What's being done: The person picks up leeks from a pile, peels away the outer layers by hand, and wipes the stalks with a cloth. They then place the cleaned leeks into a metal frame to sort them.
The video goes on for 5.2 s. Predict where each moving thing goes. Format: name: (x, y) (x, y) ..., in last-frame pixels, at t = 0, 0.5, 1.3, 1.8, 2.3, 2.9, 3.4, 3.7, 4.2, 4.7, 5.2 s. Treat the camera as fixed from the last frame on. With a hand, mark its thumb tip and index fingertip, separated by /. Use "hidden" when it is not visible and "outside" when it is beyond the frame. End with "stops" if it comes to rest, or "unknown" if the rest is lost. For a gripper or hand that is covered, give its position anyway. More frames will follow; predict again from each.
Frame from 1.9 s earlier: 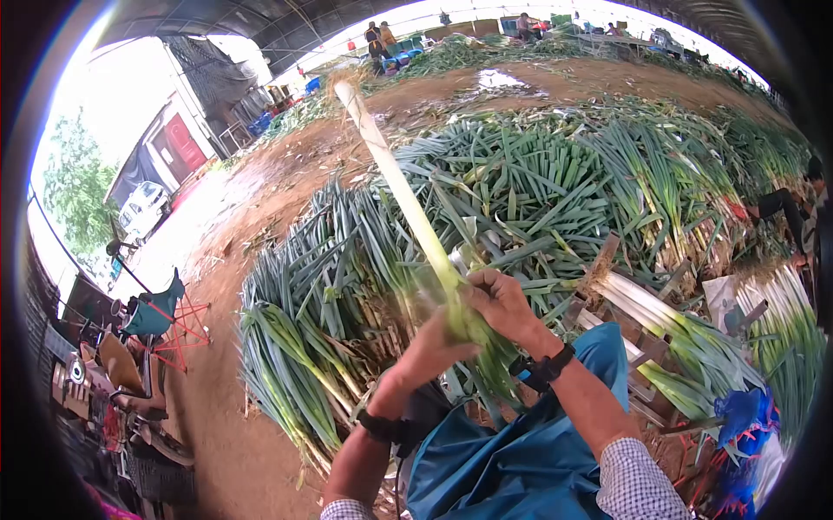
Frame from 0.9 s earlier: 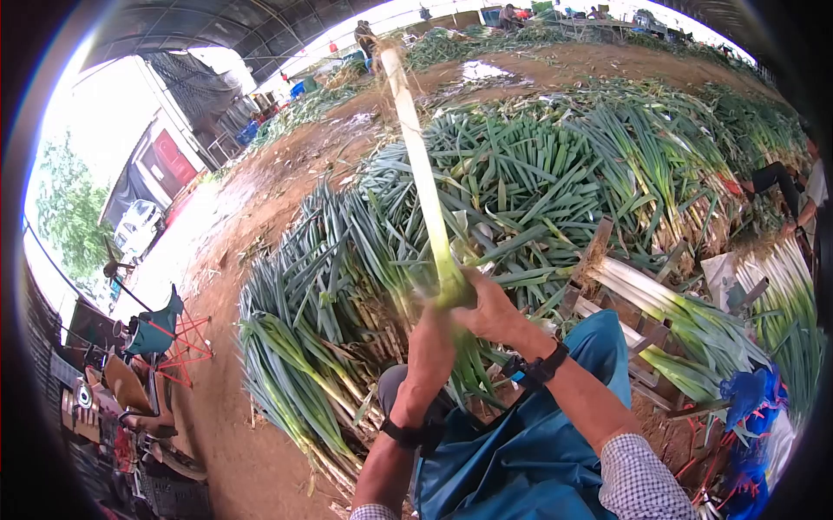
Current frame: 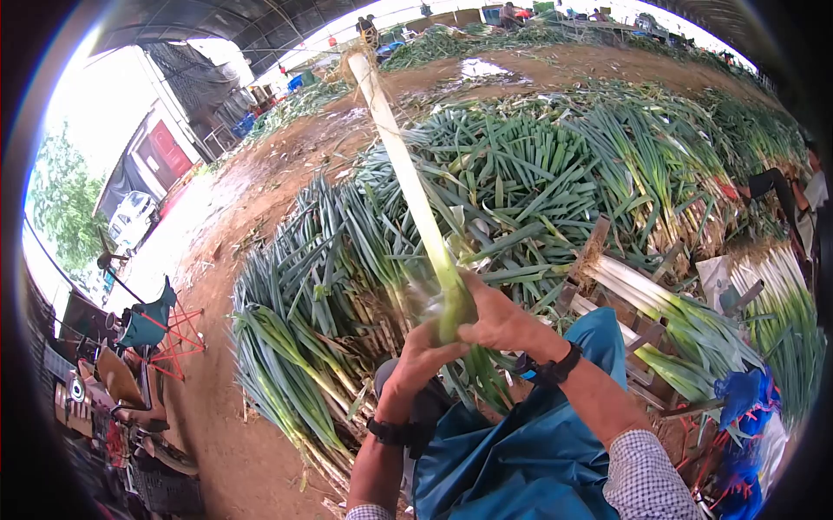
peeled white leek: (446, 276) (452, 271) (381, 251) (434, 259) (442, 266) (425, 292) (412, 298) (435, 301) (439, 281) (430, 306) (438, 304)
blue cloth: (739, 393) (739, 393) (739, 393) (752, 387) (469, 324) (481, 238) (508, 382) (480, 368) (412, 312) (511, 364) (473, 390)
left hand: (466, 344)/(464, 320) (461, 347)/(461, 321) (447, 318)/(447, 296) (469, 320)/(468, 300) (477, 338)/(478, 323) (452, 353)/(455, 331) (447, 344)/(444, 329) (456, 355)/(457, 341) (465, 358)/(468, 341) (446, 352)/(453, 334) (451, 353)/(451, 339)
right hand: (460, 326)/(446, 274) (458, 296)/(452, 282) (658, 373)/(665, 358) (754, 397)/(762, 389) (460, 316)/(456, 297) (480, 252)/(483, 238) (480, 370)/(483, 364) (462, 347)/(468, 343) (417, 310)/(413, 295) (507, 359)/(502, 342) (457, 361)/(461, 351)

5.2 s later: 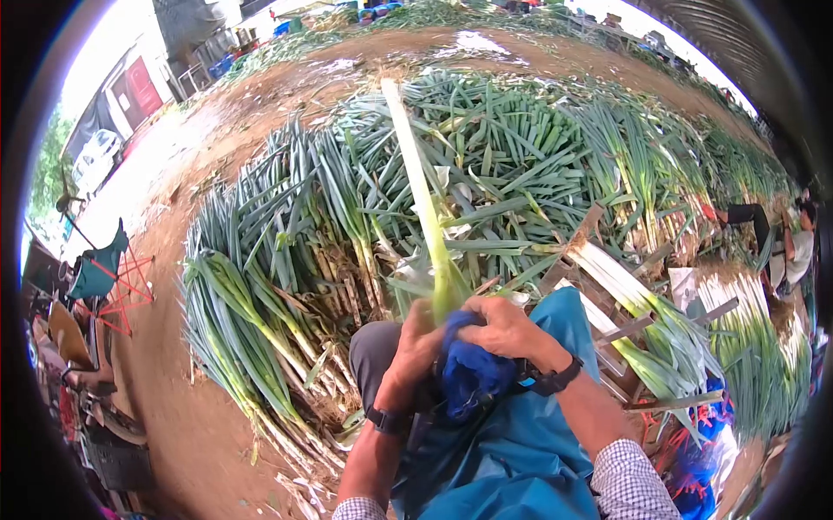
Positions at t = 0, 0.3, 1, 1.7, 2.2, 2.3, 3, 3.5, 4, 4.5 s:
peeled white leek: (440, 264) (467, 269) (414, 280) (386, 312) (394, 310) (396, 306) (387, 321) (423, 309) (445, 285) (423, 277)
blue cloth: (471, 367) (476, 371) (450, 392) (444, 404) (457, 392) (460, 390) (476, 373) (446, 359) (445, 322) (522, 294)
left hand: (451, 323)/(450, 307) (460, 332)/(459, 313) (443, 343)/(440, 327) (414, 333)/(414, 320) (430, 335)/(429, 329) (429, 334)/(427, 330) (420, 342)/(425, 345) (444, 331)/(446, 325) (467, 305)/(443, 286) (414, 246)/(414, 237)
right hand: (462, 333)/(464, 321) (475, 332)/(478, 321) (444, 370)/(444, 347) (462, 393)/(462, 385) (453, 377)/(452, 369) (448, 371)/(449, 363) (505, 373)/(497, 357) (479, 355)/(472, 338) (457, 358)/(469, 302) (533, 270)/(530, 264)

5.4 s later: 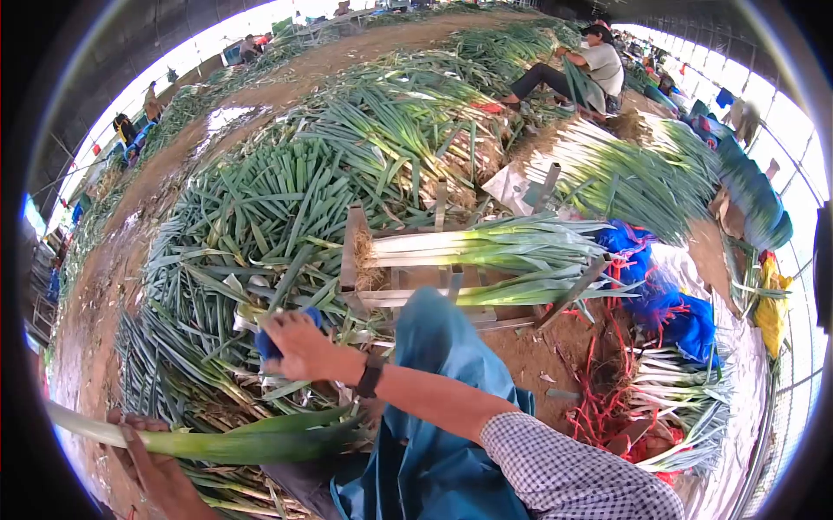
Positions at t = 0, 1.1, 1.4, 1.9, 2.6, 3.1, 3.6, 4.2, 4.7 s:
peeled white leek: (176, 443) (260, 316) (277, 280) (460, 88) (567, 100) (483, 259) (472, 274) (510, 214) (474, 220)
blue cloth: (284, 338) (310, 350) (317, 353) stops
left hand: (128, 428)/(119, 408) (334, 417)/(338, 382) (344, 443)/(346, 406) (337, 435)/(335, 424) (371, 376)/(367, 369) (390, 348)/(386, 342) (406, 360)/(404, 356) (407, 381)/(402, 375) (393, 392)/(385, 391)
right hand: (266, 362)/(260, 324) (271, 367)/(248, 358) (247, 330)/(250, 328) (465, 20)/(459, 42) (580, 114)/(585, 102) (504, 255)/(501, 252) (479, 279)/(476, 265) (528, 224)/(523, 209) (488, 226)/(482, 213)

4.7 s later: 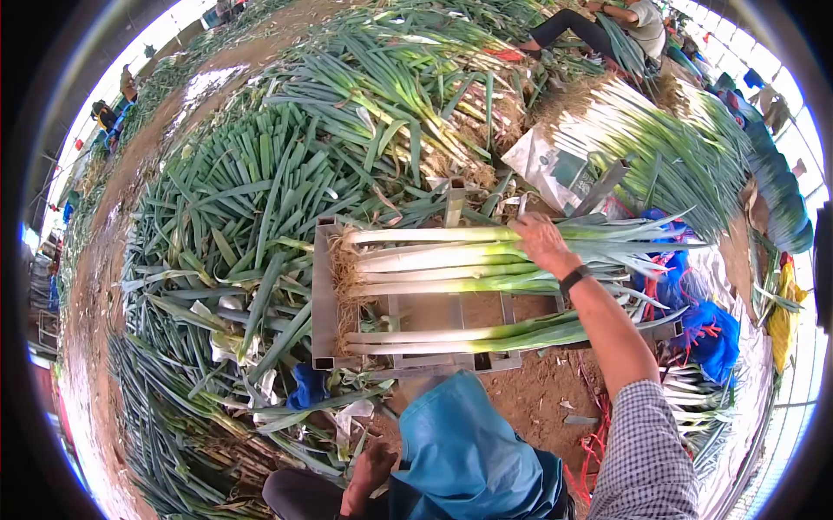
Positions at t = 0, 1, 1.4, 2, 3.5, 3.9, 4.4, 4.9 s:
left hand: (396, 457)/(386, 449) outside outside (309, 511)/(310, 514) (319, 501)/(319, 496) (319, 519)/(321, 518) (257, 480)/(254, 475) (254, 471)/(251, 471)
right hand: (521, 244)/(513, 224) (198, 462)/(202, 462) (223, 518)/(217, 510) (262, 491)/(254, 483) (245, 466)/(249, 459) (248, 466)/(253, 462) (239, 466)/(248, 448) (235, 465)/(248, 463)

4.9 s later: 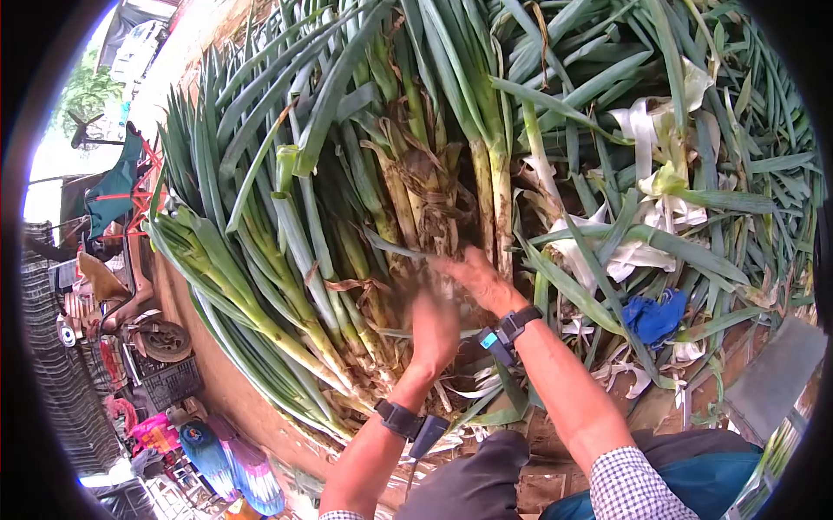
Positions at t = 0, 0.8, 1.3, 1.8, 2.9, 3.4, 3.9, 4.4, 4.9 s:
bunch of unpeeled leeks: (458, 156) (483, 136) (514, 153) (517, 165) stops
unpeeled leek with brown-stained stalk: hidden hidden (394, 172) (394, 172) (429, 178) (434, 229) (434, 228) (467, 263) hidden
thick unpeeled leek: hidden hidden hidden (395, 249) (445, 257) (424, 293) (405, 304) (439, 297) hidden
left hand: (452, 298)/(436, 281) (500, 352)/(493, 316) (468, 311)/(458, 312) (468, 316)/(434, 311) (513, 379)/(488, 354) (465, 395)/(466, 374) (448, 425)/(440, 399) (467, 425)/(447, 399) outside
right hand: (437, 263)/(443, 262) (526, 261)/(501, 272) (579, 286)/(580, 259) (603, 285)/(616, 262) (490, 335)/(492, 312) (508, 363)/(516, 333) (511, 351)/(514, 343) (568, 401)/(575, 370) unknown

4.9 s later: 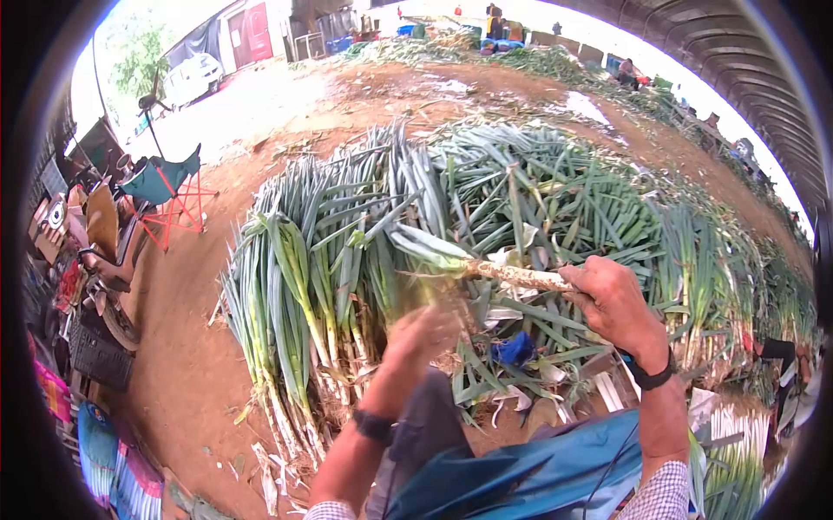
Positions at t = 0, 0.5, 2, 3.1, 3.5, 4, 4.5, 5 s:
blue cloth: (513, 350) (513, 350) (661, 325) hidden hidden hidden hidden hidden
unpeeled leek with brown-stained stalk: (469, 268) (537, 268) (435, 326) (453, 319) (385, 280) (304, 233) (324, 302) (365, 312)
left hand: (428, 307)/(440, 310) (489, 228)/(503, 227) (459, 278)/(451, 270) (472, 301)/(462, 266) (404, 268)/(393, 241) (262, 193)/(263, 180) (302, 266)/(295, 251) (336, 267)/(329, 257)
right hand: (573, 297)/(568, 276) (689, 420)/(698, 395) (686, 335)/(689, 329) (566, 445)/(561, 432) (459, 431)/(450, 425) (352, 373)/(342, 364) (507, 478)/(496, 465) (527, 511)/(526, 503)

